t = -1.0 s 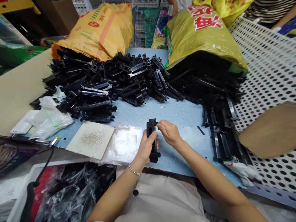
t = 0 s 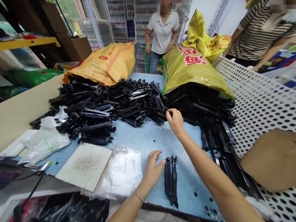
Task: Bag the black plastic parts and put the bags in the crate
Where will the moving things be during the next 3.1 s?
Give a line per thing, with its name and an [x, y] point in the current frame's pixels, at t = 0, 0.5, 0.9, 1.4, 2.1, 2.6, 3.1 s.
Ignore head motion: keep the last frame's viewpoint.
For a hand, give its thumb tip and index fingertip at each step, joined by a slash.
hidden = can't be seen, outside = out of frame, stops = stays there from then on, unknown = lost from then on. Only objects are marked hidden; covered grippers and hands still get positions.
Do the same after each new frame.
pair of black plastic parts: hidden [157, 171] [157, 175] [152, 164] [169, 173] stops
pair of black plastic parts: hidden hidden [177, 121] [177, 121] [177, 118] [161, 172] [165, 168]
left hand: [164, 159]/[162, 150] [162, 161]/[164, 158] [166, 170]/[164, 162] [155, 155]/[156, 158] [160, 167]/[157, 153] [164, 160]/[164, 162] [158, 155]/[158, 154]
right hand: [166, 114]/[166, 113] [166, 156]/[165, 152] [166, 159]/[166, 159] [158, 191]/[159, 185] [174, 121]/[174, 123] [168, 154]/[168, 154] [154, 184]/[161, 175]

